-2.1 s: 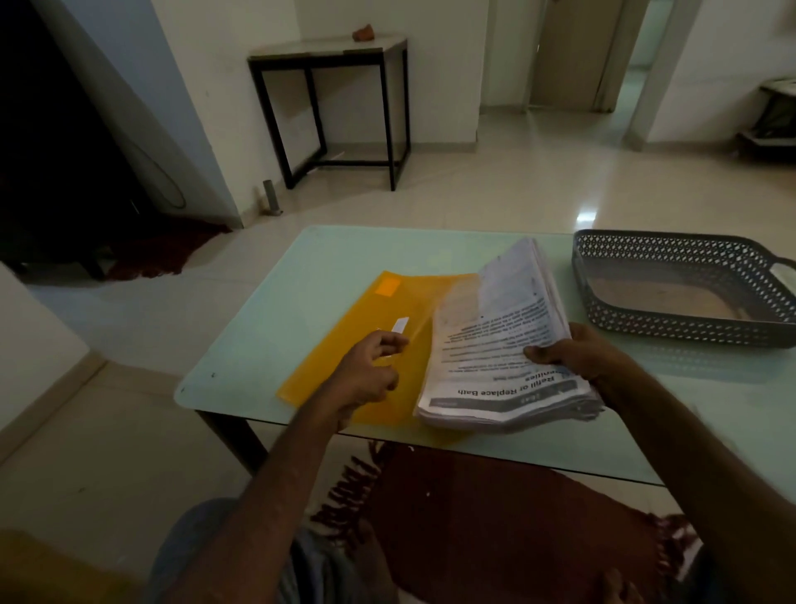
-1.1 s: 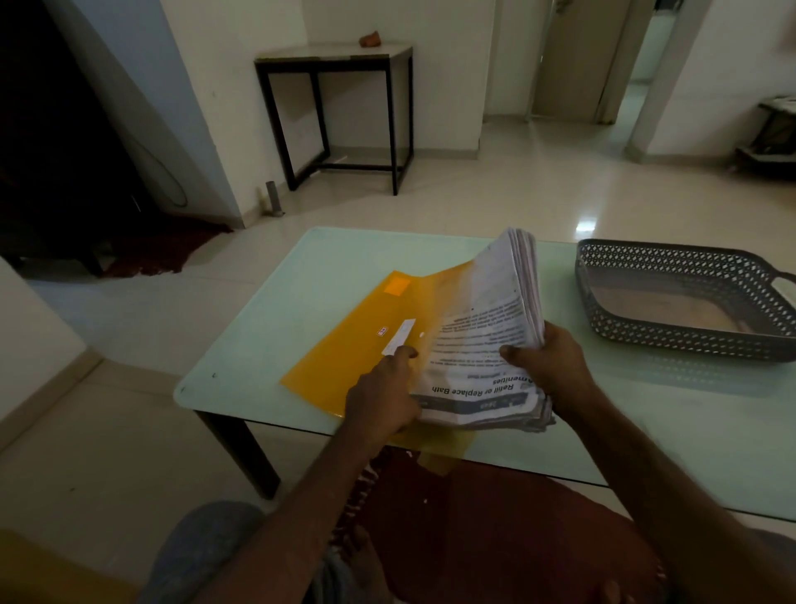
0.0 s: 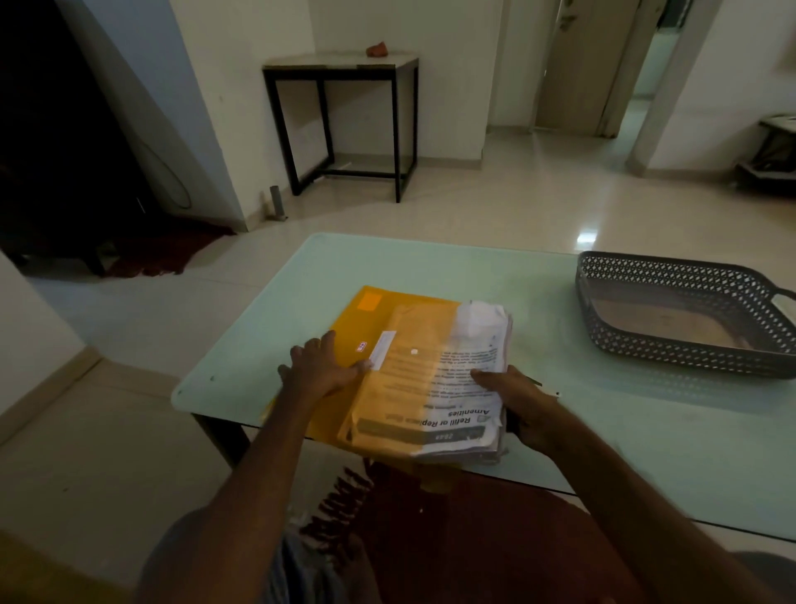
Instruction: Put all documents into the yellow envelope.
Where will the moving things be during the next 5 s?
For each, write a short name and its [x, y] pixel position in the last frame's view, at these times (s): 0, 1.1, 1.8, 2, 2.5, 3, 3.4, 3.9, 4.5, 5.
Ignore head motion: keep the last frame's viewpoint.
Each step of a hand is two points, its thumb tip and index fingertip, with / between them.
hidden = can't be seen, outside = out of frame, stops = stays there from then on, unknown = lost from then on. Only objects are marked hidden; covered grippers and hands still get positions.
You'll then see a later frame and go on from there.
yellow plastic envelope: [379, 371] [382, 377] [384, 375] [384, 378] [389, 377] [390, 376] [395, 379] [409, 389] [427, 391] [432, 330]
stack of printed documents: [433, 377] [435, 388] [437, 388] [436, 388] [447, 385] [442, 382] [431, 380] [448, 384] [446, 350] [434, 298]
left hand: [372, 362]/[329, 334] [397, 374]/[352, 346] [399, 376]/[354, 348] [398, 375]/[353, 349] [404, 373]/[363, 346] [429, 380]/[416, 350] [408, 366]/[378, 331] [381, 375]/[319, 343] [374, 331]/[368, 324] [368, 293]/[348, 282]
right hand: [471, 377]/[466, 373] [482, 392]/[501, 406] [481, 394]/[508, 391] [483, 383]/[509, 374] [491, 386]/[503, 372] [480, 371]/[492, 365] [468, 372]/[483, 367] [484, 380]/[480, 368] [475, 310]/[461, 280] [548, 270]/[609, 217]

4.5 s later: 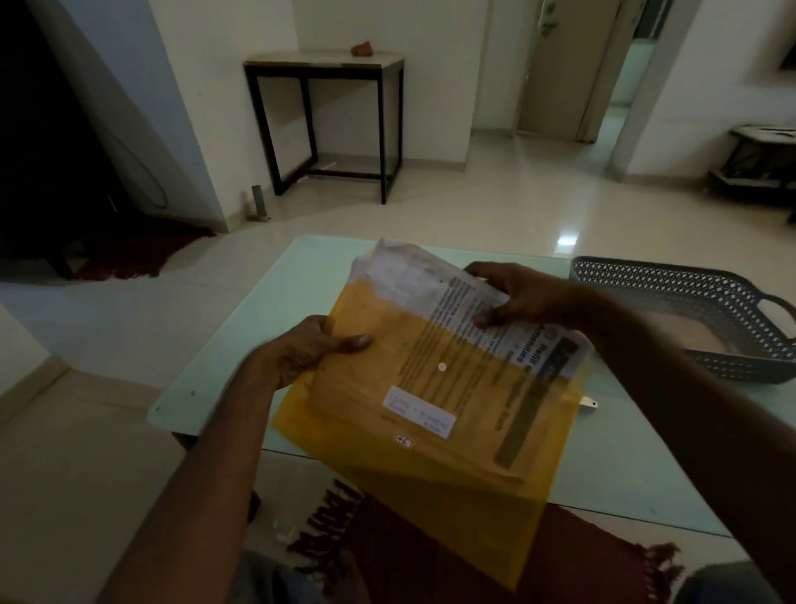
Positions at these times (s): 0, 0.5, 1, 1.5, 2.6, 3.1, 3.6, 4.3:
yellow plastic envelope: [427, 405] [433, 342] [442, 314] [442, 331] [429, 352] [418, 426] [421, 433] [422, 432]
stack of printed documents: [445, 361] [435, 308] [440, 308] [439, 331] [429, 352] [418, 426] [421, 433] [422, 432]
left hand: [370, 342]/[363, 333] [366, 305]/[343, 291] [360, 291]/[339, 264] [355, 294]/[333, 270] [313, 245]/[309, 287] [352, 332]/[322, 323] [360, 340]/[356, 327] [354, 327]/[348, 329]
right hand: [476, 320]/[460, 289] [555, 279]/[612, 225] [547, 290]/[546, 262] [549, 263]/[546, 254] [548, 267]/[539, 262] [493, 359]/[528, 360] [399, 347]/[406, 350] [430, 331]/[449, 308]

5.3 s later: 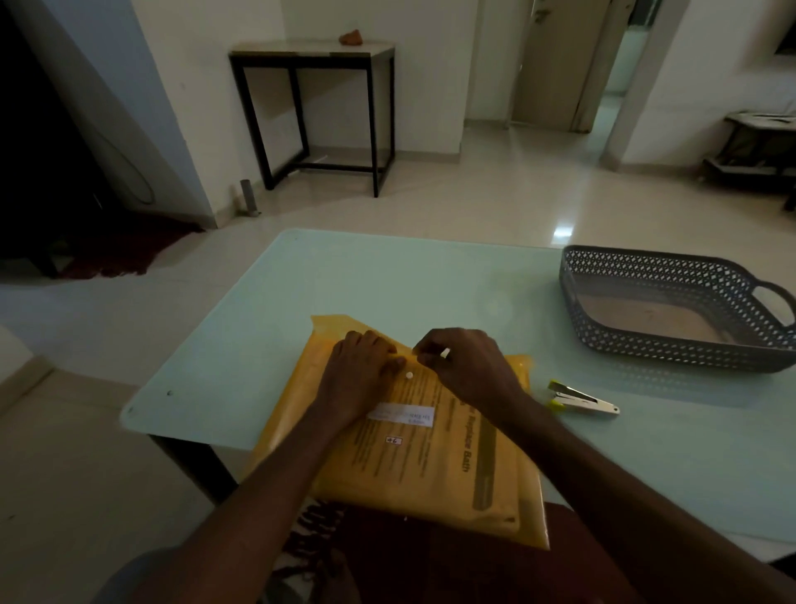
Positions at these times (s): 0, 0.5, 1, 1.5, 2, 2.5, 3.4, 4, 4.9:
yellow plastic envelope: [408, 430] [407, 425] [405, 429] [404, 430] [406, 432] [403, 428] [427, 261] [632, 275] [675, 293]
stack of printed documents: [417, 433] [412, 428] [411, 431] [410, 433] [412, 435] [410, 431] [533, 344] [632, 275] [670, 293]
left hand: [398, 360]/[390, 356] [392, 395]/[391, 363] [387, 401]/[402, 364] [389, 401]/[404, 360] [387, 403]/[409, 368] [386, 398]/[406, 365] [389, 287]/[365, 275] [470, 247]/[467, 237] [595, 309]/[563, 283]
right hand: [423, 351]/[415, 348] [414, 369]/[406, 362] [410, 386]/[411, 377] [417, 382]/[409, 375] [419, 382]/[407, 377] [464, 378]/[454, 358] [569, 399]/[559, 403] outside [769, 286]/[792, 298]

